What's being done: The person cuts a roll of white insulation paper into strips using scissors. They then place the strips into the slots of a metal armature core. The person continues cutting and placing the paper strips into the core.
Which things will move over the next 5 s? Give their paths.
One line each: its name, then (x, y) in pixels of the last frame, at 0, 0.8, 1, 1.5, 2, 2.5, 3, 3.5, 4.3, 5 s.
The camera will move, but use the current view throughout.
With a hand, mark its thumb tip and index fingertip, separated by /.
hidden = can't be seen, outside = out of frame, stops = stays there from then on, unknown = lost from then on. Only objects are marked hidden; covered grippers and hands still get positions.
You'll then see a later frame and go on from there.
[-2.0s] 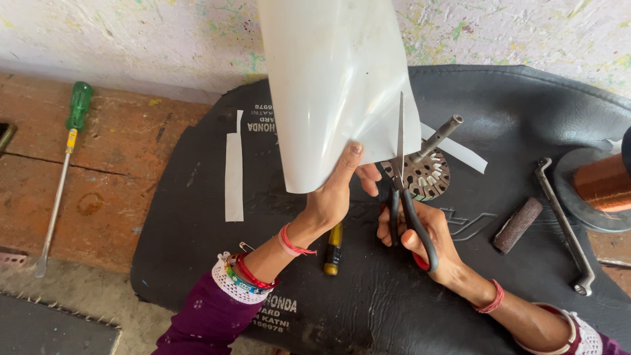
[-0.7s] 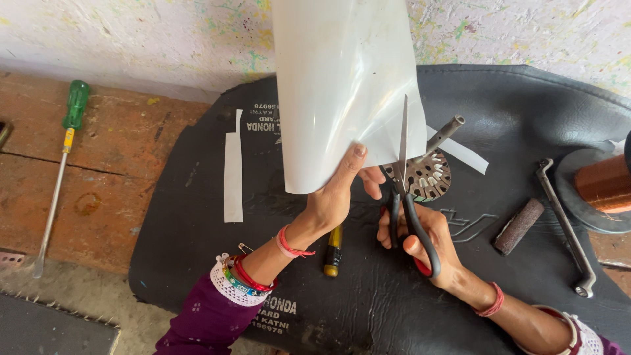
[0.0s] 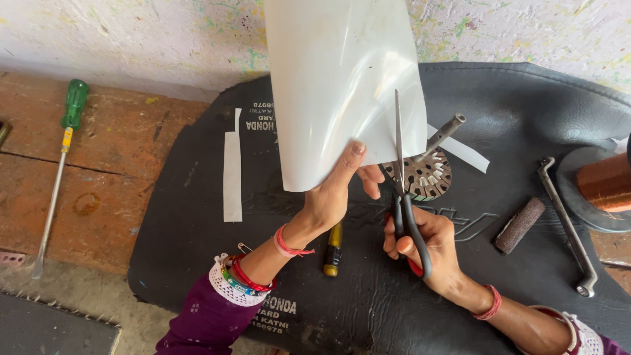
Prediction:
black-handled scissors: (402, 193) (416, 187) (416, 188) (414, 186) (414, 184) (427, 179) (426, 180) (428, 175) (405, 189) (401, 181)
large curled white insulation sheet: (343, 84) (360, 95) (368, 95) (363, 97) (364, 97) (377, 100) (377, 98) (402, 97) (378, 111) (361, 106)
left hand: (357, 147)/(376, 163) (376, 162)/(390, 175) (377, 162)/(390, 180) (377, 160)/(389, 181) (377, 160)/(390, 181) (391, 174)/(400, 197) (390, 173)/(398, 201) (386, 181)/(396, 203) (366, 70)/(352, 3) (366, 43)/(367, 18)
right hand: (405, 246)/(391, 232) (413, 238)/(395, 221) (422, 237)/(397, 222) (414, 232)/(397, 225) (410, 230)/(399, 226) (434, 234)/(399, 220) (429, 230)/(404, 224) (417, 219)/(408, 214) (402, 240)/(397, 225) (397, 228)/(393, 221)

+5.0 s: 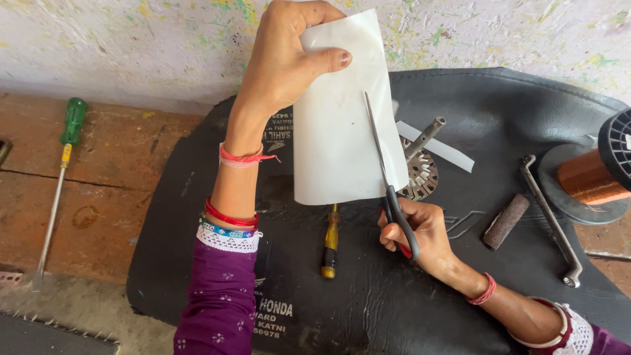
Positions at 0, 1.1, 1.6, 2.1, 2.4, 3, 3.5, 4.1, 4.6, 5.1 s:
black-handled scissors: (388, 185) (390, 187) (402, 184) (404, 186) (405, 185) (412, 185) (410, 179) (405, 167) stops
large curled white insulation sheet: (345, 116) (354, 116) (372, 135) (377, 136) (378, 139) (385, 145) (385, 142) (374, 147) stops
left hand: (347, 58)/(346, 35) (353, 59)/(351, 29) (380, 90)/(386, 60) (385, 90)/(393, 61) (388, 95)/(399, 63) (396, 105)/(417, 61) (394, 101)/(414, 57) (383, 101)/(403, 62) (386, 103)/(407, 50) (389, 108)/(415, 57)
right hand: (386, 231)/(383, 225) (384, 236)/(382, 228) (400, 236)/(399, 232) (393, 235)/(398, 237) (392, 232)/(397, 233) (396, 236)/(414, 237) (392, 227)/(411, 228) (402, 212)/(399, 215) (401, 212)/(402, 216) (404, 208)/(405, 218)

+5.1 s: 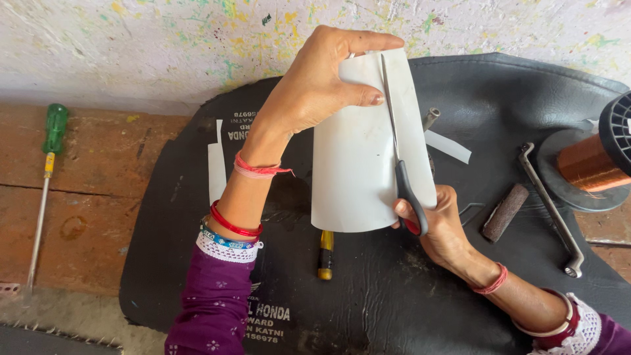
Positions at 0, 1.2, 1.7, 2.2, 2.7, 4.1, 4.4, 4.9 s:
black-handled scissors: (399, 160) (400, 159) (404, 153) (417, 149) (409, 152) (393, 163) (380, 183) (408, 197)
large curled white insulation sheet: (365, 144) (361, 151) (360, 161) (347, 164) (155, 87) (117, 165) (95, 167) (95, 167)
long wide white paper strip: hidden hidden hidden (438, 134) (426, 140) (415, 147) (406, 161) (399, 111)
left hand: (376, 102)/(401, 47) (382, 116)/(411, 51) (389, 121)/(408, 27) (388, 121)/(417, 36) (113, 50)/(65, 15) (126, 81)/(123, 66) (262, 74)/(238, 105) (433, 138)/(396, 153)
right hand: (397, 204)/(400, 214) (400, 207)/(399, 212) (403, 203)/(402, 209) (408, 196)/(403, 194) (400, 193)/(397, 189) (386, 207)/(387, 199) (380, 215)/(391, 196) (410, 193)/(418, 176)

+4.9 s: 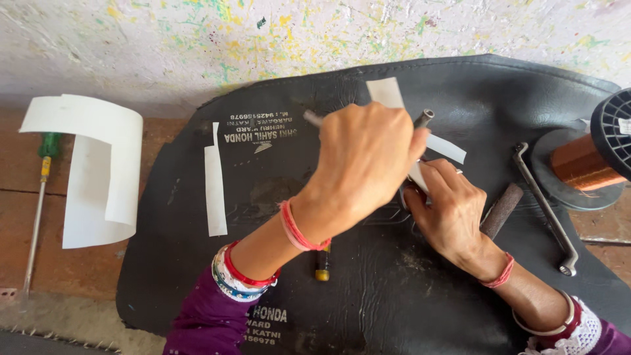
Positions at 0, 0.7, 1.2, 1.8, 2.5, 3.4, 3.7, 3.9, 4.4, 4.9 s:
black-handled scissors: (406, 195) (412, 136) (401, 140) (443, 120) (452, 110) (412, 159) (405, 158) (386, 179) (371, 189) (370, 196)
long wide white paper strip: (396, 110) (351, 87) (383, 162) (374, 135) (378, 217) (339, 128) (347, 130) (337, 125) (320, 113) (341, 136)
left hand: (431, 137)/(393, 152) (339, 42)/(339, 47) (369, 132)/(370, 133) (340, 113)/(334, 104) (391, 201)/(377, 202) (330, 106)/(336, 112) (341, 109)/(344, 115) (332, 105)/(337, 104) (311, 95)/(316, 92) (335, 113)/(334, 128)
right hand: (408, 191)/(416, 174) (406, 173)/(407, 163) (396, 184)/(397, 172) (425, 170)/(425, 156) (430, 159)/(432, 145) (399, 205)/(394, 189) (394, 203)/(388, 193) (391, 224)/(376, 209) (378, 238)/(363, 217) (377, 243)/(361, 228)

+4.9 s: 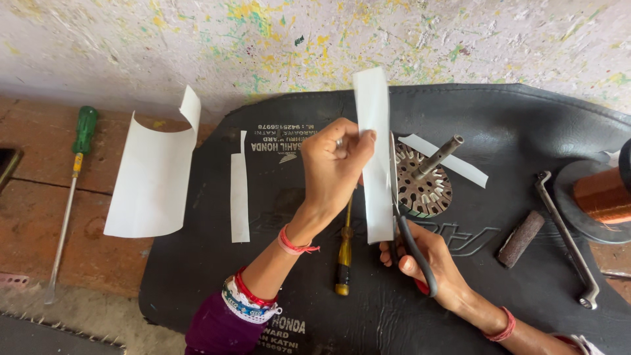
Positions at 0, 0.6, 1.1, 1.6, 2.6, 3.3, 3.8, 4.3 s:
black-handled scissors: (398, 215) (430, 197) (434, 192) (426, 195) (406, 209) (402, 212) stops
long wide white paper strip: (376, 156) (380, 140) (377, 108) (372, 103) (361, 100) (369, 103) stops
left hand: (372, 134)/(370, 147) (375, 135)/(376, 132) (369, 144)/(375, 133) (368, 145)/(350, 110) (366, 137)/(360, 124) (373, 140)/(363, 118) (375, 142)/(366, 113) (375, 143)/(364, 109)
right hand: (405, 263)/(385, 246) (426, 249)/(408, 227) (428, 238)/(410, 221) (422, 240)/(406, 223) (415, 258)/(391, 234) (414, 264)/(387, 239) (414, 265)/(391, 247) (407, 265)/(395, 255)

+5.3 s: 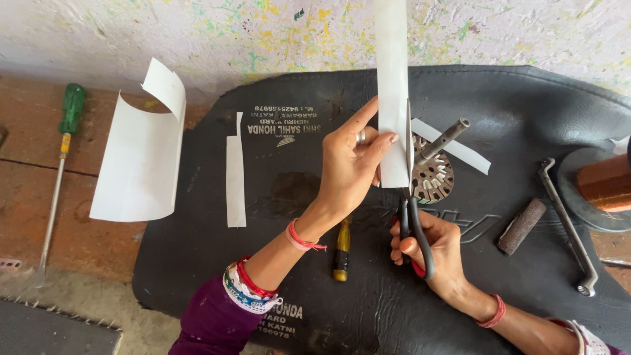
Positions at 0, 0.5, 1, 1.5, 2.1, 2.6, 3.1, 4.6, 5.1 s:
long wide white paper strip: (393, 93) (394, 95) (383, 114) (389, 122) (382, 127) (396, 147) (396, 149) (397, 155) (387, 159)
left hand: (391, 139)/(382, 97) (394, 139)/(386, 97) (380, 125)/(381, 118) (387, 130)/(389, 123) (380, 120)/(383, 116) (394, 136)/(397, 135) (394, 136)/(395, 139) (394, 139)/(392, 145) (383, 124)/(385, 129)
right hand: (405, 243)/(395, 232) (397, 242)/(396, 235) (394, 248)/(393, 236) (395, 244)/(395, 236) (390, 247)/(395, 241) (398, 247)/(396, 233) (413, 251)/(396, 231) (392, 236)/(393, 231) (388, 234)/(391, 233)

